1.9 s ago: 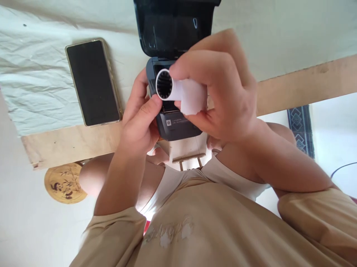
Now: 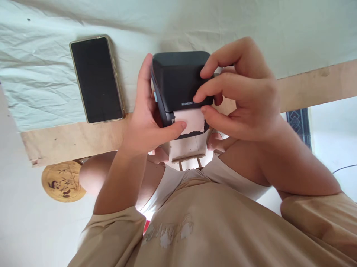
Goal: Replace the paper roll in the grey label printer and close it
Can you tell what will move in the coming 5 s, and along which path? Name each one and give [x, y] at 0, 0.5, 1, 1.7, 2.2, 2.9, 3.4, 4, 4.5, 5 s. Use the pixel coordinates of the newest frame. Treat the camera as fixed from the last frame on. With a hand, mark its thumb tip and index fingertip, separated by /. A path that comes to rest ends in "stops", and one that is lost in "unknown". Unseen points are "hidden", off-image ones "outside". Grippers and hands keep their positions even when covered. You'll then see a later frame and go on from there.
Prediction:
grey label printer: [183, 92] [181, 96] [181, 96] [180, 91] [177, 85] [179, 88] [181, 87] [181, 87] [181, 86] [180, 94]
thin paper roll with wide black core: [189, 119] [187, 125] [186, 125] [183, 123] [180, 90] [240, 67] [283, 30] hidden hidden hidden
thick white paper roll with small core: [226, 70] [226, 70] [226, 70] [226, 70] [226, 70] [226, 70] [226, 70] [226, 70] [232, 59] [202, 73]
left hand: [188, 127]/[167, 59] [162, 95]/[172, 73] [154, 90]/[172, 70] [137, 78]/[165, 70] [157, 88]/[167, 66] [157, 87]/[169, 69] [160, 84]/[171, 69] [160, 85]/[170, 69] [161, 86]/[172, 71] [159, 85]/[170, 68]
right hand: [209, 105]/[197, 100] [201, 105]/[187, 81] [201, 106]/[185, 92] [194, 112]/[197, 72] [199, 33]/[203, 50] [249, 67]/[240, 24] [261, 43]/[273, 28] [239, 78]/[240, 29] [231, 75]/[236, 27] [206, 81]/[197, 71]

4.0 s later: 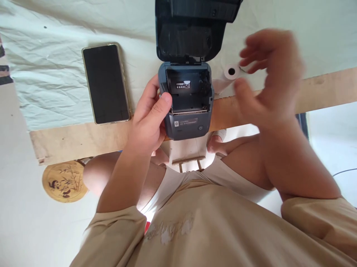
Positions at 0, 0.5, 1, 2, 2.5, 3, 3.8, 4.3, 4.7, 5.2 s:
thick white paper roll with small core: [228, 77] [232, 67] [207, 80] [189, 108] [187, 102] [191, 103] [192, 122] [190, 125] [191, 125] [190, 122]
left hand: [168, 90]/[176, 75] [169, 91]/[178, 78] [167, 90]/[176, 75] [179, 109]/[177, 78] [189, 120]/[171, 69] [192, 128]/[163, 61] [191, 128]/[162, 59] [172, 105]/[159, 61] [153, 87]/[161, 58] unknown
right hand: [239, 84]/[240, 42] [232, 81]/[237, 38] [210, 87]/[202, 78] [194, 127]/[192, 127] [201, 117]/[195, 115] [233, 57]/[222, 14] [204, 100]/[199, 57] [202, 109]/[196, 54] [207, 98]/[197, 54] [202, 105]/[199, 47]

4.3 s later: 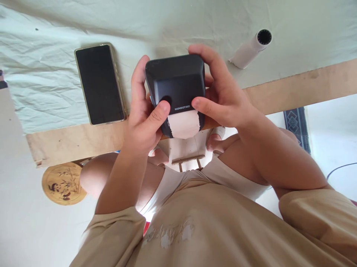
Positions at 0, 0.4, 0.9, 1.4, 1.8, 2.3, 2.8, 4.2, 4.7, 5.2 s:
grey label printer: [176, 93] [177, 94] [176, 91] [178, 89] [179, 86] [184, 91] [184, 89] [183, 89] [183, 88] [179, 95]
thin paper roll with wide black core: [251, 49] [251, 49] [251, 49] [251, 49] [251, 49] [251, 49] hidden [249, 48] [271, 30] [202, 79]
thick white paper roll with small core: [184, 123] [184, 123] [183, 120] [181, 116] [183, 89] [187, 96] [268, 50] [221, 71] stops
left hand: [164, 104]/[150, 60] [144, 85]/[151, 57] unknown
right hand: [194, 106]/[187, 52] [198, 95]/[189, 52] [194, 103]/[190, 45] [196, 105]/[199, 43] [229, 22]/[238, 25] [196, 99]/[186, 84] [260, 38]/[232, 49] [246, 70]/[248, 26] [272, 39]/[279, 5] [217, 88]/[186, 53]

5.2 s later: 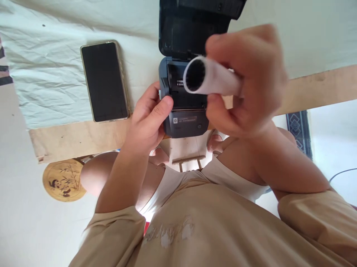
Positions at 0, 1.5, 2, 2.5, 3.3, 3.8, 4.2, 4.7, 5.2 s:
thin paper roll with wide black core: [212, 77] [191, 97] [191, 115] [188, 127] [187, 124] [187, 125] [184, 126] stops
left hand: [170, 93]/[179, 82] [189, 117]/[181, 82] [189, 118]/[179, 83] [179, 105]/[179, 81] stops
right hand: [226, 87]/[197, 50] [232, 76]/[234, 22] [218, 98]/[207, 95] unknown

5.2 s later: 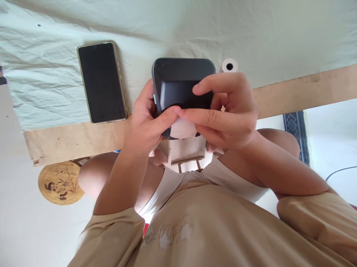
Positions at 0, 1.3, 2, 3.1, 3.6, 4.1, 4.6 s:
thin paper roll with wide black core: [182, 128] [186, 126] [182, 125] [185, 91] [193, 102] [307, 29] [258, 56]
left hand: [177, 109]/[175, 82] [155, 92]/[174, 81] [150, 86]/[167, 83] [154, 84]/[171, 72] [162, 95]/[180, 89] [147, 77]/[174, 79] [153, 79]/[176, 82]
right hand: [200, 114]/[181, 113] [202, 103]/[193, 75] [197, 115]/[189, 74] [211, 41]/[210, 57] [203, 108]/[188, 90] [309, 27]/[275, 35] [246, 71]/[257, 30]

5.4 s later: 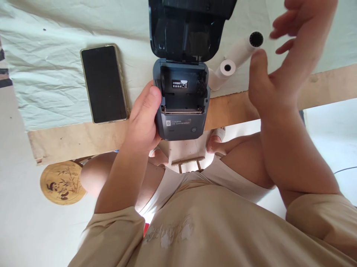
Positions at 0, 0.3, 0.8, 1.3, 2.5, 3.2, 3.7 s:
thick white paper roll with small core: [223, 73] [219, 74] [227, 77] [202, 77] [183, 103] [187, 103] [186, 118]
right hand: [252, 67]/[265, 13] [216, 87]/[209, 61] [225, 77]/[216, 60] [207, 98]/[211, 46] [194, 116]/[189, 110] [230, 54]/[224, 43] [204, 100]/[206, 95]

